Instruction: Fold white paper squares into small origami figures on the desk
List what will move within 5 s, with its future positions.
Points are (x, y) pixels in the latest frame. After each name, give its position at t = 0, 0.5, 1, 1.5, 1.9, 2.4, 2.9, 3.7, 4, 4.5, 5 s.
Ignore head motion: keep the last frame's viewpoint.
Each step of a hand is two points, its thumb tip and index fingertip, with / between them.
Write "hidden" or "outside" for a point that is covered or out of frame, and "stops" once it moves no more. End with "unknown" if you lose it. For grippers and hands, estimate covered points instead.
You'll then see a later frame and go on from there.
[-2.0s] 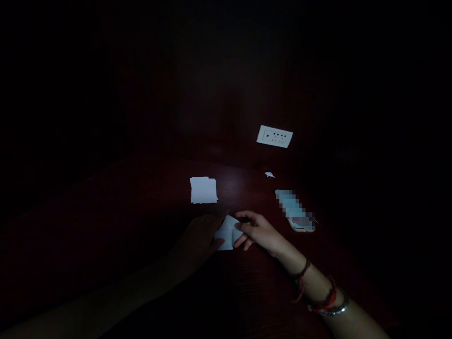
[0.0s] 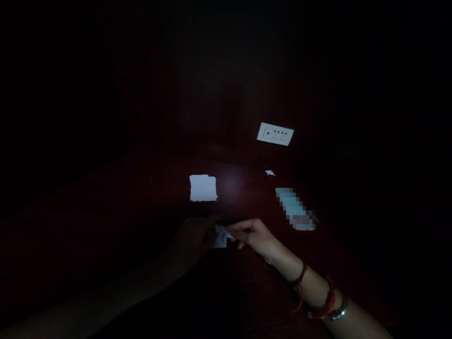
folded white paper square: (222, 235) (227, 221) (228, 227) (227, 228) (225, 233) (223, 228) (222, 232) (226, 227) (227, 230) (229, 234) (232, 235)
left hand: (216, 231)/(222, 218) (217, 226)/(224, 210) (220, 225)/(224, 228) (220, 227)/(225, 229) (224, 230)/(225, 231) (220, 224)/(223, 227) (220, 228)/(222, 232) (217, 222)/(219, 229) (220, 227)/(221, 229) (221, 230)/(226, 221) (219, 242)/(230, 238)
right hand: (229, 232)/(224, 232) (237, 225)/(233, 212) (237, 224)/(231, 224) (234, 225)/(231, 228) (232, 226)/(229, 230) (227, 232)/(229, 234) (229, 230)/(226, 232) (235, 226)/(230, 222) (236, 227)/(232, 222) (239, 225)/(235, 214) (240, 235)/(233, 219)

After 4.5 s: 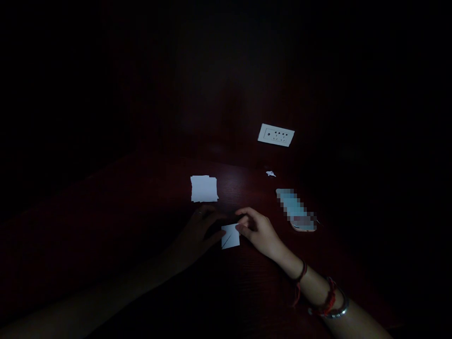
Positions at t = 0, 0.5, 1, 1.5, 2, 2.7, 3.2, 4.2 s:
folded white paper square: (230, 235) (233, 237) (232, 238) (232, 239) (232, 241) (235, 242) stops
left hand: (222, 231)/(227, 222) (220, 243)/(231, 239) (225, 249)/(230, 239) (221, 248)/(232, 241) (217, 247)/(230, 243) (214, 251)/(235, 243) stops
right hand: (240, 227)/(236, 216) (240, 236)/(234, 220) (237, 242)/(230, 229) (240, 236)/(233, 226) (241, 235)/(237, 241) (240, 232)/(235, 232) stops

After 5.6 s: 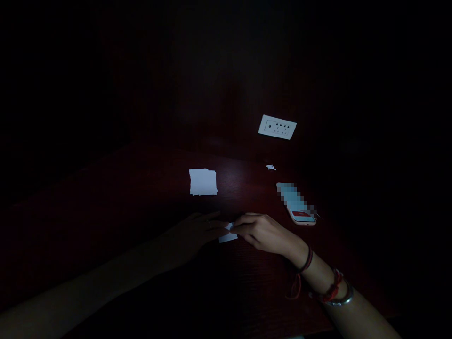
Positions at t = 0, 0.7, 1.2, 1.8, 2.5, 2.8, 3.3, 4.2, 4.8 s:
right hand: (243, 235)/(230, 233) (243, 234)/(232, 235) (243, 235)/(232, 235) (244, 234)/(234, 235) (243, 234)/(230, 234) (244, 235)/(229, 235) (243, 236)/(229, 234) (242, 233)/(233, 233) (238, 227)/(235, 221)

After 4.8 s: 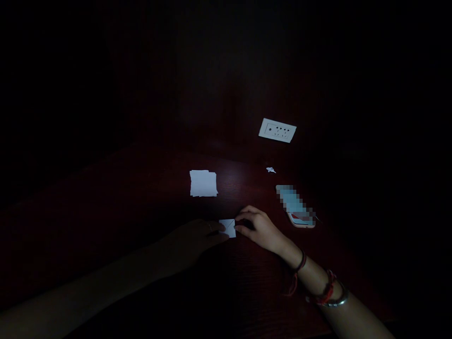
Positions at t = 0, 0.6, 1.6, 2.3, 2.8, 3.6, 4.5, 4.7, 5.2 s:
right hand: (238, 228)/(234, 222) (236, 228)/(235, 222) (235, 229)/(236, 222) (236, 225)/(236, 222) (236, 226)/(236, 223) (236, 226)/(236, 223) (237, 225)/(237, 225) (237, 223)/(236, 226) (239, 230)/(234, 231)

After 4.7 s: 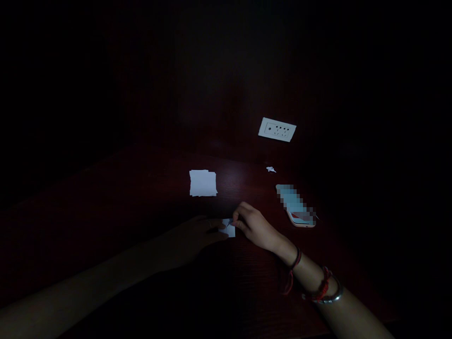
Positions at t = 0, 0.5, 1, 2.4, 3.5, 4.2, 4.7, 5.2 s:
right hand: (235, 222)/(234, 225) (237, 229)/(232, 230) (238, 231)/(232, 234) (237, 232)/(230, 233) (239, 233)/(228, 232) (241, 230)/(233, 231) (241, 236)/(227, 234) (242, 232)/(231, 232)

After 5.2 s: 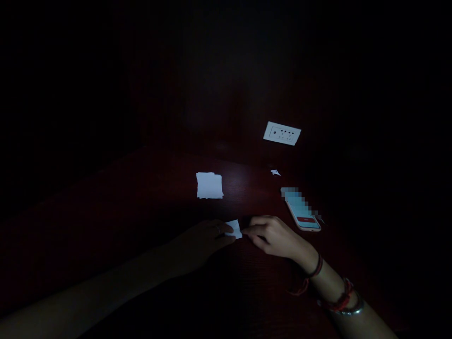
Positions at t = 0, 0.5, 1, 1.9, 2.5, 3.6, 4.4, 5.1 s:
left hand: (217, 246)/(238, 240) (217, 243)/(240, 234) (220, 236)/(235, 233) (228, 249)/(242, 237) (227, 248)/(241, 239) (228, 229)/(236, 226) (229, 235)/(238, 226) (230, 235)/(240, 229)
right hand: (252, 237)/(242, 236) (252, 237)/(244, 238) (257, 229)/(241, 226) (245, 231)/(244, 227) (246, 231)/(243, 229) (244, 235)/(241, 230) (243, 235)/(240, 230) (243, 232)/(240, 222)

